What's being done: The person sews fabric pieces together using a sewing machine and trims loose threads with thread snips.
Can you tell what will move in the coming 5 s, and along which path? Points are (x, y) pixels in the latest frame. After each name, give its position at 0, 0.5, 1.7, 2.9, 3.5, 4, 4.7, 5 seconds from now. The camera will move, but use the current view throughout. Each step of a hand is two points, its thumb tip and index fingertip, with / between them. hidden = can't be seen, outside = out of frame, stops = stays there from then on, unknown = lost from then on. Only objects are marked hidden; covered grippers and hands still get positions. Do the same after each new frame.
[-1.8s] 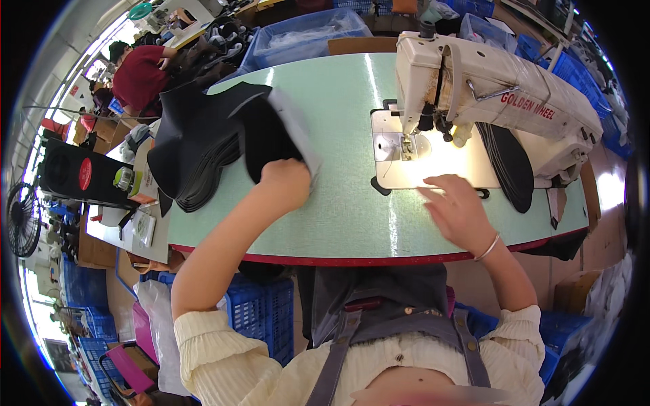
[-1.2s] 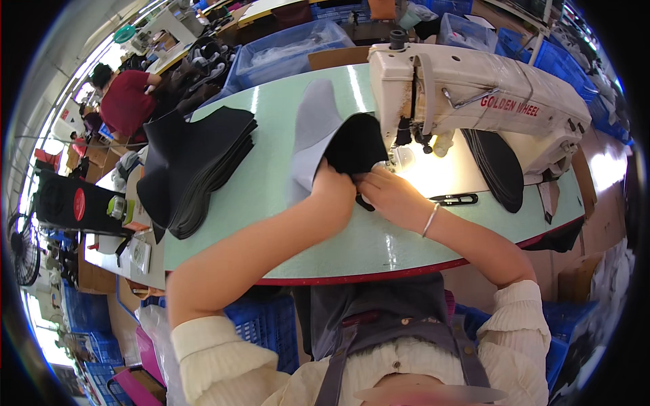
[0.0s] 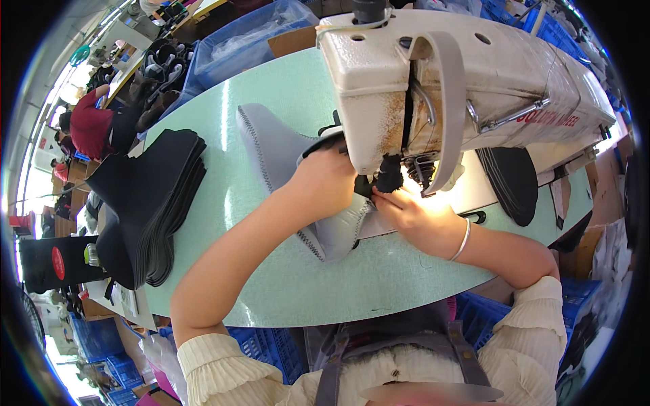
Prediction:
grey fabric bootie with black lining: (300, 173) (322, 175) (343, 182) (364, 186) (362, 187) (382, 215) (342, 188) (323, 151)
left hand: (358, 185)/(356, 168) (354, 234)/(356, 226) (349, 224)/(356, 221) (359, 244)/(372, 235) (361, 223)/(362, 220) (359, 224)/(366, 215) (358, 215)/(364, 205) (354, 206)/(361, 193)
right hand: (396, 215)/(385, 201) (422, 216)/(420, 206) (419, 201)/(418, 198) (416, 222)/(404, 213) (411, 219)/(411, 213) (412, 221)/(411, 214) (405, 212)/(401, 202) (399, 193)/(399, 186)

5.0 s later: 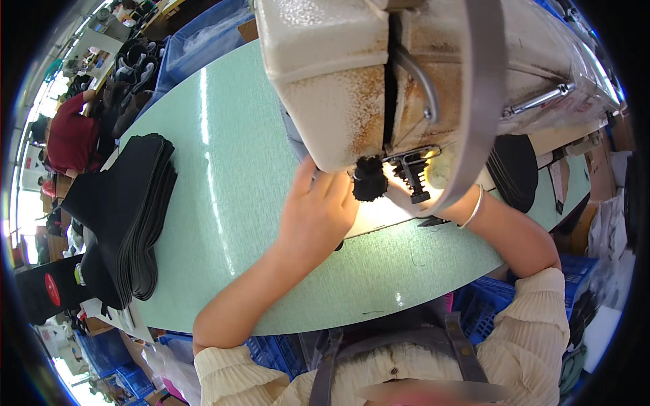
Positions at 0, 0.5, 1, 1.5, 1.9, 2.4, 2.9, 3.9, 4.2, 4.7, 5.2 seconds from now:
grey fabric bootie with black lining: (298, 142) (368, 204) (309, 173) (307, 173) (296, 160) (297, 148) (288, 139) (288, 141) (289, 135) (286, 121) (289, 120)
left hand: (337, 201)/(343, 186) (349, 210)/(361, 190) (347, 218)/(346, 218) (348, 217)/(342, 221) (340, 214)/(349, 199) (343, 211)/(343, 205) (344, 210)/(346, 203) (337, 208)/(336, 204) (338, 205)/(337, 203) (339, 200)/(338, 199) (337, 208)/(343, 187)
right hand: (386, 183)/(385, 176) (387, 201)/(382, 186) (397, 208)/(393, 200) (398, 209)/(396, 199) (397, 205)/(396, 196) (390, 202)/(381, 184) (393, 197)/(387, 181) (398, 199)/(391, 186) (394, 191)/(389, 179) (390, 193)/(388, 181) (394, 197)/(391, 183)

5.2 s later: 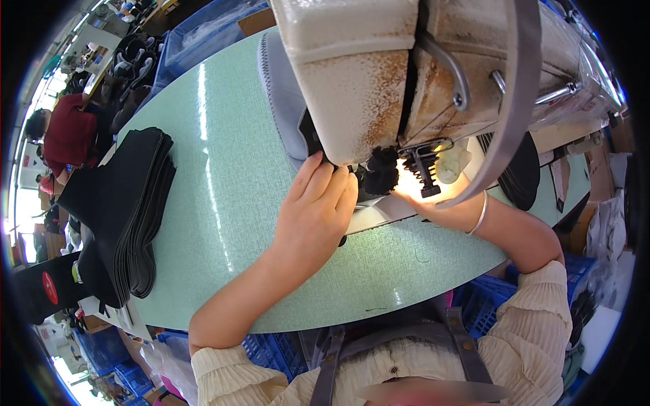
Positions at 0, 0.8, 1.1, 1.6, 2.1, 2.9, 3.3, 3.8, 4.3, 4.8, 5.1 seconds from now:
grey fabric bootie with black lining: (290, 114) (290, 111) (288, 111) (285, 119) (285, 130) (283, 129) (278, 125) (280, 130) (280, 133) (274, 131) (274, 137)
left hand: (339, 204)/(346, 182) (337, 199)/(341, 185) (340, 197)/(343, 185) (349, 197)/(347, 194) (346, 212)/(345, 208) (350, 208)/(345, 207) (345, 202)/(347, 192) (351, 210)/(350, 203) (352, 208)/(350, 202) (348, 203)/(355, 190) (354, 211)/(356, 208)
right hand: (397, 193)/(394, 178) (396, 192)/(385, 175) (401, 194)/(394, 176) (390, 197)/(384, 180) (390, 199)/(392, 190) (397, 198)/(388, 186) (393, 195)/(388, 178) (386, 204)/(374, 187) (396, 201)/(380, 184) (389, 190)/(382, 171) (386, 199)/(374, 180)

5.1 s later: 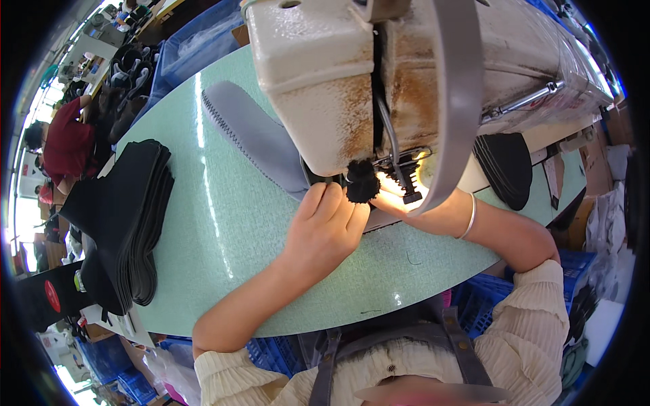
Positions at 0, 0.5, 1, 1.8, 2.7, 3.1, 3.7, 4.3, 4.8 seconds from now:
grey fabric bootie with black lining: (267, 147) (266, 155) (265, 159) (262, 160) (261, 161) (261, 160) (258, 152) (251, 146) (240, 181)
left hand: (346, 217)/(348, 214) (340, 217)/(340, 215) (339, 215)/(345, 201) (341, 210)/(347, 188) (343, 208)/(342, 197) (341, 207)/(347, 187) (332, 207)/(340, 189) (310, 191)/(317, 177) (305, 211)/(309, 190)
right hand: (378, 204)/(365, 186) (387, 206)/(372, 191) (390, 202)/(379, 188) (382, 194)/(375, 176) (380, 189)/(372, 173) (383, 190)/(378, 175) (382, 198)/(372, 181) (391, 195)/(381, 180) (414, 201)/(392, 185)

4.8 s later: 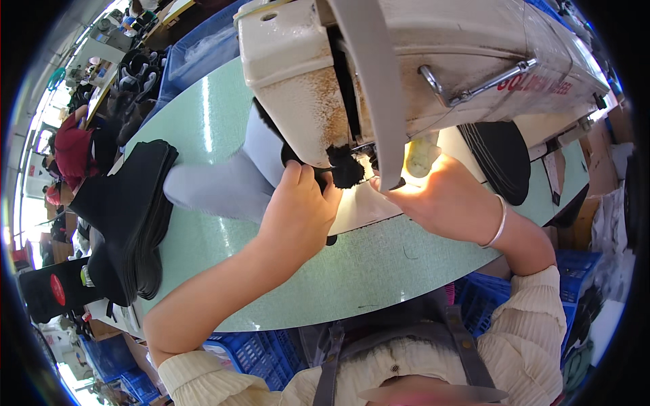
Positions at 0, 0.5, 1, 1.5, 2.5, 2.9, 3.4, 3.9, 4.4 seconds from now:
grey fabric bootie with black lining: (244, 178) (200, 204) (210, 216) (208, 217) (182, 278) (237, 338) (233, 334) (248, 330) (253, 321)
black thread snips: (391, 184) (423, 211) (435, 217) (307, 186) (366, 299) (344, 324) (327, 347) (346, 334) (352, 343)
left hand: (305, 207)/(309, 187) (256, 210)/(257, 207) (262, 222)/(257, 208) (261, 221)/(260, 218) (203, 310)/(189, 290) (252, 359)/(233, 324) (256, 360)/(228, 324) (289, 361)/(243, 319) (309, 364)/(271, 317)
right hand: (411, 196)/(388, 181) (439, 213)/(430, 199) (453, 222)/(445, 203) (334, 197)/(329, 190) (354, 306)/(354, 284) (333, 333)/(320, 317) (325, 344)/(322, 353) (329, 347)/(335, 327) (303, 345)/(290, 347)

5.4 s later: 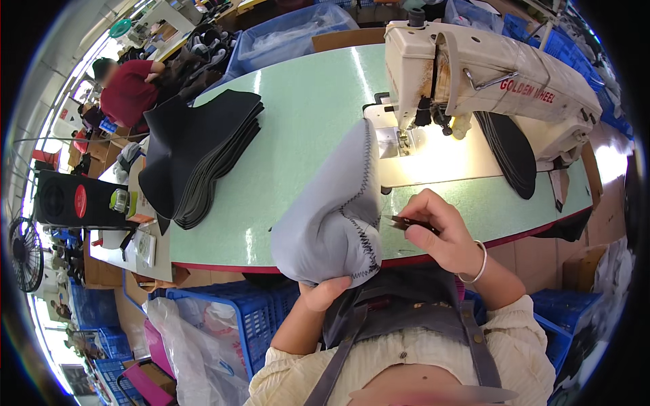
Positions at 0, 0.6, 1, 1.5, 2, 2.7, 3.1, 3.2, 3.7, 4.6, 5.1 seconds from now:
grey fabric bootie with black lining: (332, 215) (335, 217) (339, 215) (343, 219) (338, 216) (374, 239) (384, 267) (384, 260) (362, 238) (386, 270) (388, 279)
black thread snips: (414, 225) (417, 201) (444, 258) (410, 233) (432, 234) (403, 151) (355, 195) (365, 193) (387, 301) (449, 229) (425, 252)
left hand: (343, 284)/(324, 213) (343, 278)/(320, 211) (333, 268)/(322, 204) (340, 275)/(333, 205) (335, 270)/(327, 207) (352, 276)/(362, 201) (359, 304)/(385, 263) (359, 293)/(384, 256) (350, 214)/(331, 207) (360, 276)/(354, 280) (367, 260)/(383, 242)
right hand: (405, 231)/(404, 217) (410, 223)/(410, 200) (408, 247)/(395, 237) (400, 248)/(404, 223) (413, 244)/(413, 219) (389, 172)/(351, 149) (357, 233)/(332, 215) (365, 230)/(342, 211) (366, 292)/(354, 284) (426, 255)/(422, 228) (400, 276)/(390, 228)

